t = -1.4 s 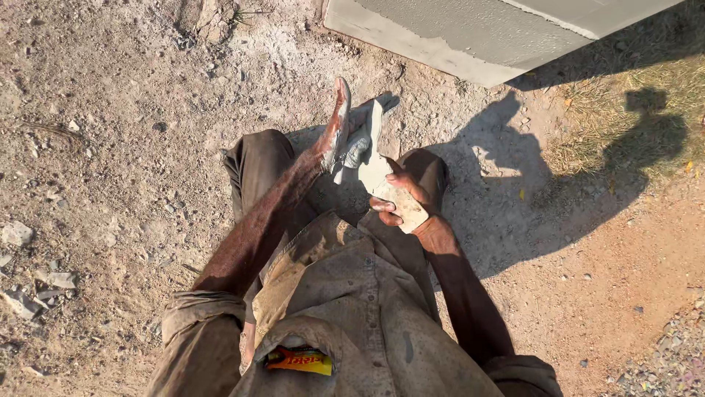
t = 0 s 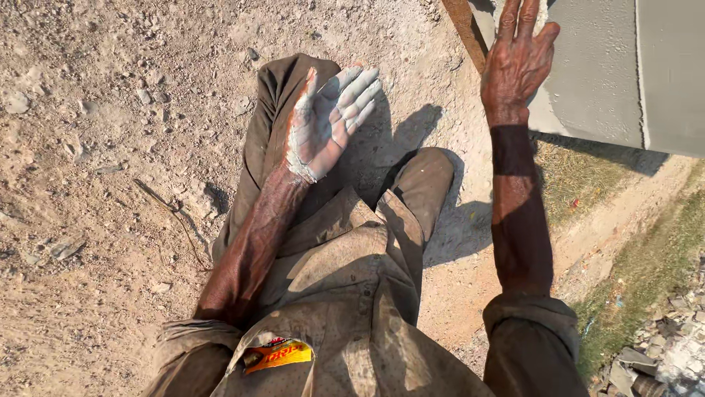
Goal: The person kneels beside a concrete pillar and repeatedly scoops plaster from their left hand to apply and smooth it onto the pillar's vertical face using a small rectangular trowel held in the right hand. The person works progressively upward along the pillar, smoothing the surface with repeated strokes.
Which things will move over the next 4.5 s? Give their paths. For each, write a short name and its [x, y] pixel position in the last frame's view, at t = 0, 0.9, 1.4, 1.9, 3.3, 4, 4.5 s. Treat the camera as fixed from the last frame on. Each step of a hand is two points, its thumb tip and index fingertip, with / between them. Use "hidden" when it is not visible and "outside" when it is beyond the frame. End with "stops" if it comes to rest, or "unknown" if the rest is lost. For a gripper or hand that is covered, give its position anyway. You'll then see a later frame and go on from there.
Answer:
plaster-coated flat trowel: [522, 11] [529, 121] [499, 147] [408, 145] [472, 150] [482, 125] [484, 129]
left hand: [310, 74]/[360, 66] [329, 90]/[361, 100] [421, 106]/[419, 117] [401, 54]/[442, 48] [375, 44]/[378, 65] [321, 65]/[324, 79] [333, 65]/[340, 78]
right hand: [517, 40]/outside [508, 139]/[519, 121] [469, 163]/[508, 145] [398, 176]/[425, 137] [465, 164]/[463, 142] [507, 114]/[504, 122] [487, 116]/[498, 124]

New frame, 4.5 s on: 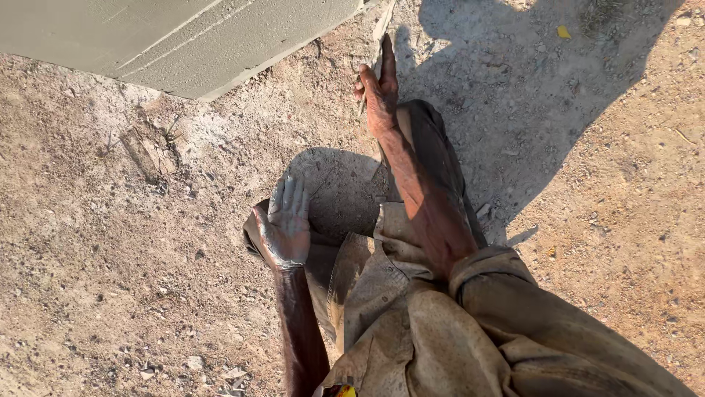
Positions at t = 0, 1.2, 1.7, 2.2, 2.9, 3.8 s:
plaster-coated flat trowel: [378, 42] [342, 34] [366, 39] [323, 88] [345, 142] [322, 82]
left hand: [252, 207]/[282, 179] [258, 215]/[287, 187] [259, 216]/[287, 184] [249, 168]/[271, 144] [261, 137]/[298, 108] [241, 228]/[263, 193]
right hand: [354, 48]/[387, 8] [333, 13]/outside [359, 21]/outside [309, 115]/[325, 60] [360, 167]/[340, 137] [335, 58]/[343, 25]

